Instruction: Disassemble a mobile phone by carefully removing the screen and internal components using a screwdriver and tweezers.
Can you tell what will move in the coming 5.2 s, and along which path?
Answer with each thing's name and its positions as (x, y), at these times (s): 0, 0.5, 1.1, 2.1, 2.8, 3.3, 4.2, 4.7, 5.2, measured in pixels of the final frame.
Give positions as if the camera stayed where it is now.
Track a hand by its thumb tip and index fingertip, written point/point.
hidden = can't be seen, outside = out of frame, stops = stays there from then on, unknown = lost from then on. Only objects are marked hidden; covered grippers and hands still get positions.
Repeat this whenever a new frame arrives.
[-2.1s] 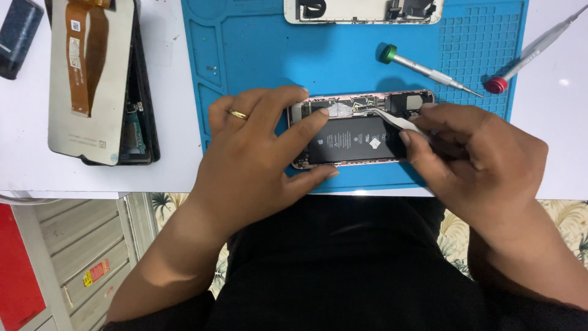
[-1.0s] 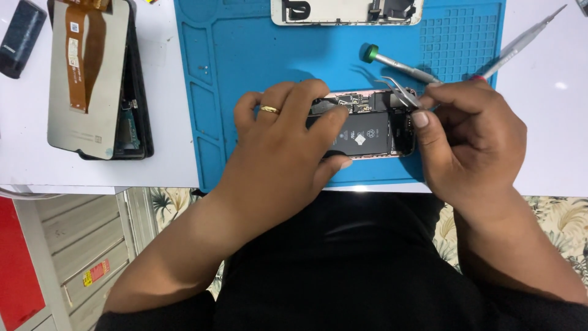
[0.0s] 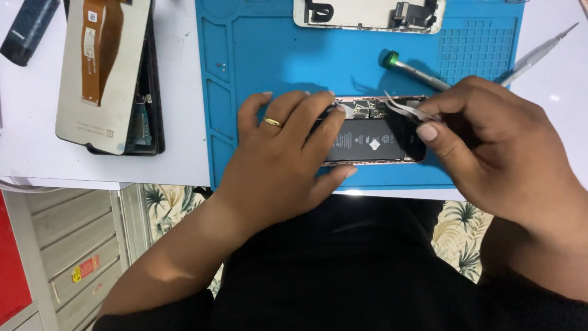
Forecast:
opened pink phone body with battery: (356, 131) (356, 129) (357, 129) (381, 152) (375, 149) (376, 149) (369, 146) (374, 148) (381, 148)
curved metal tweezers: (426, 116) (403, 115) (464, 99) (481, 140) (478, 169) (478, 172) (468, 182) (530, 77) (478, 67)
left hand: (352, 168)/(338, 117) (354, 166)/(337, 113) (353, 166)/(338, 116) (345, 158)/(356, 134) (341, 154)/(351, 130) (343, 155)/(351, 130) (340, 157)/(350, 124) (343, 149)/(352, 124) (347, 150)/(358, 125)
right hand: (426, 127)/(421, 113) (408, 111)/(393, 98) (489, 119)/(453, 75) (490, 160)/(461, 117) (453, 175)/(450, 152) (462, 175)/(448, 160) (420, 170)/(408, 165) (523, 86)/(549, 20) (474, 85)/(483, 77)

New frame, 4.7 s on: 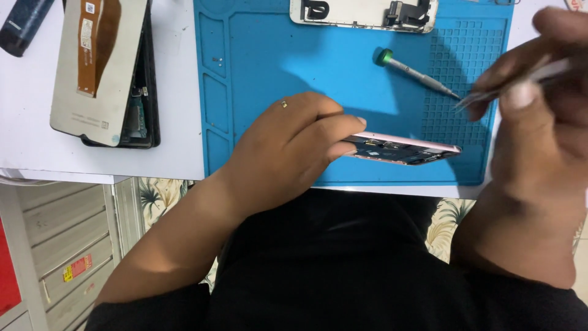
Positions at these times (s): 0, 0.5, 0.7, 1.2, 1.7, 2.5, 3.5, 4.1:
opened pink phone body with battery: (379, 147) (385, 148) (384, 148) (386, 150) (389, 149) (384, 148) (364, 143) (363, 144)
curved metal tweezers: (528, 81) (477, 71) (472, 63) (466, 69) stops
left hand: (349, 148)/(357, 124) (352, 149)/(363, 125) (353, 150)/(363, 126) (355, 143)/(366, 126) (358, 141)/(370, 126) (356, 138)/(364, 121) (346, 135)/(350, 125) (347, 136)/(349, 125)
right hand: (522, 89)/(546, 27) (473, 89)/(482, 81) (470, 78)/(488, 56) (524, 3)/(540, 6) (533, 8)/(527, 1) (554, 19)/(542, 18) (375, 114)/(392, 106) (376, 117)/(388, 119)

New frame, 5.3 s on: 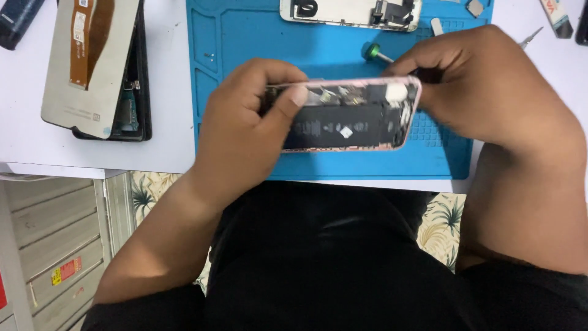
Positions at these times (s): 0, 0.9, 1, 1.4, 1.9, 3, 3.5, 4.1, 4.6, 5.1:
opened pink phone body with battery: (333, 116) (381, 116) (382, 114) (380, 123) (381, 115) (363, 142) (365, 177) (364, 176) (360, 172) (319, 174)
pink SIM tray: hidden hidden hidden hidden hidden (325, 113) (351, 144) (353, 134) (351, 128) (339, 91)
left hand: (298, 91)/(303, 86) (323, 138)/(324, 155) (323, 143)/(326, 156) (315, 155)/(313, 162) (328, 137)/(333, 138) (323, 127)/(327, 73) (346, 157)/(350, 80) (346, 155)/(347, 79) (342, 152)/(341, 77) (299, 150)/(299, 87)
right hand: (394, 87)/(384, 88) (395, 88)/(380, 43) (394, 88)/(378, 43) (389, 92)/(371, 49) (393, 87)/(376, 41) (388, 72)/(385, 48) (357, 136)/(338, 134) (359, 123)/(343, 126) (355, 112)/(343, 115) (348, 80)/(343, 78)

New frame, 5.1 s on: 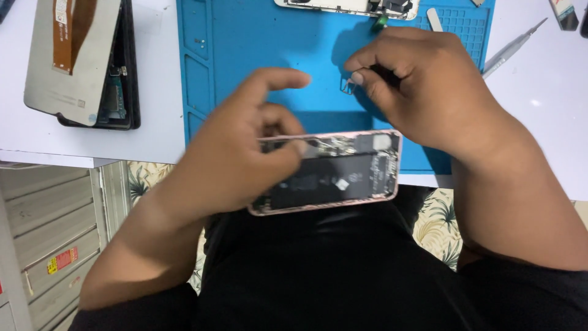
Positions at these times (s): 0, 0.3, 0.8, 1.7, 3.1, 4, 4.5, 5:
opened pink phone body with battery: (324, 172) (270, 182) (292, 190) (296, 196) (292, 205) (353, 123) (347, 132) (351, 132)
pink SIM tray: (347, 85) (344, 99) (344, 67) (208, 94) stops
left hand: (305, 146)/(306, 81) (238, 156)/(254, 123) (255, 172)/(281, 154) (264, 176)/(287, 159) (262, 183)/(289, 167) (331, 94)/(343, 75) (350, 145)/(350, 106) (355, 155)/(349, 120)
right hand: (355, 74)/(350, 72) (358, 94)/(340, 88) (356, 51)/(344, 53) (214, 60)/(225, 69) (208, 83)/(204, 86) (402, 100)/(386, 97) (395, 108)/(390, 104) (457, 48)/(459, 45)

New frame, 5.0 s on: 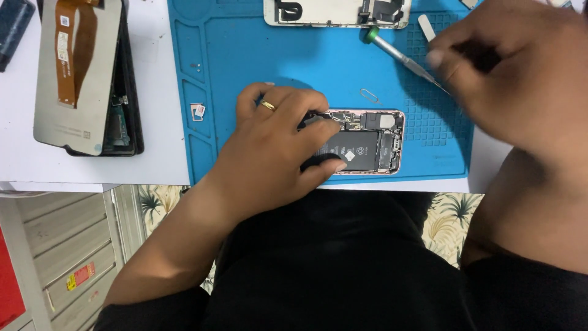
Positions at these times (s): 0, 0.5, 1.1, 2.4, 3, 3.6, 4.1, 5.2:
curved metal tweezers: (431, 37) (431, 37) (465, 56) (435, 85) (428, 78) (425, 76) (429, 78) (404, 131)
left hand: (341, 163)/(330, 131) (344, 187)/(337, 127) (340, 187)/(346, 121) (350, 178)/(342, 119) stops
right hand: (433, 52)/(435, 50) (447, 56)/(458, 39) (487, 17)/(474, 14) (440, 82)/(467, 37) (419, 82)/(466, 12) (413, 77)/(448, 19) (416, 84)/(447, 39) (428, 146)/(401, 109)

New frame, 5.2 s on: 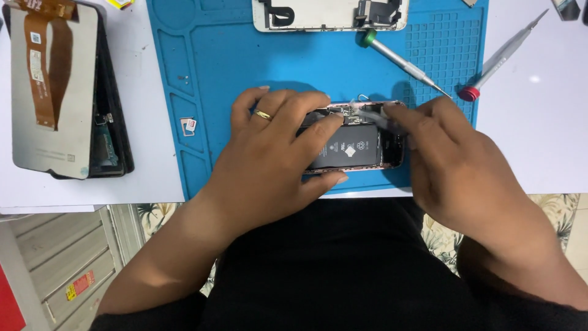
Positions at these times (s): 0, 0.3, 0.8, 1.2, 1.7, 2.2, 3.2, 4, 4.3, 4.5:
curved metal tweezers: (397, 130) (398, 144) (386, 153) (385, 153) (381, 159) (384, 156) (378, 158) (415, 133) (406, 102) (407, 103)
left hand: (344, 178)/(334, 121) (346, 178)/(332, 121) (345, 180)/(333, 121) (345, 179)/(334, 121) (344, 181)/(333, 120) (344, 181)/(332, 121) (344, 180)/(333, 121) (342, 184)/(330, 104) (341, 181)/(328, 104) (340, 179)/(324, 125)
right hand: (421, 145)/(393, 108) (395, 154)/(394, 133) (382, 159)/(378, 141) (383, 158)/(378, 140) (379, 164)/(379, 138) (382, 163)/(377, 141) (375, 160)/(376, 138) (419, 144)/(407, 123) (411, 116)/(410, 91) (406, 109)/(393, 89)

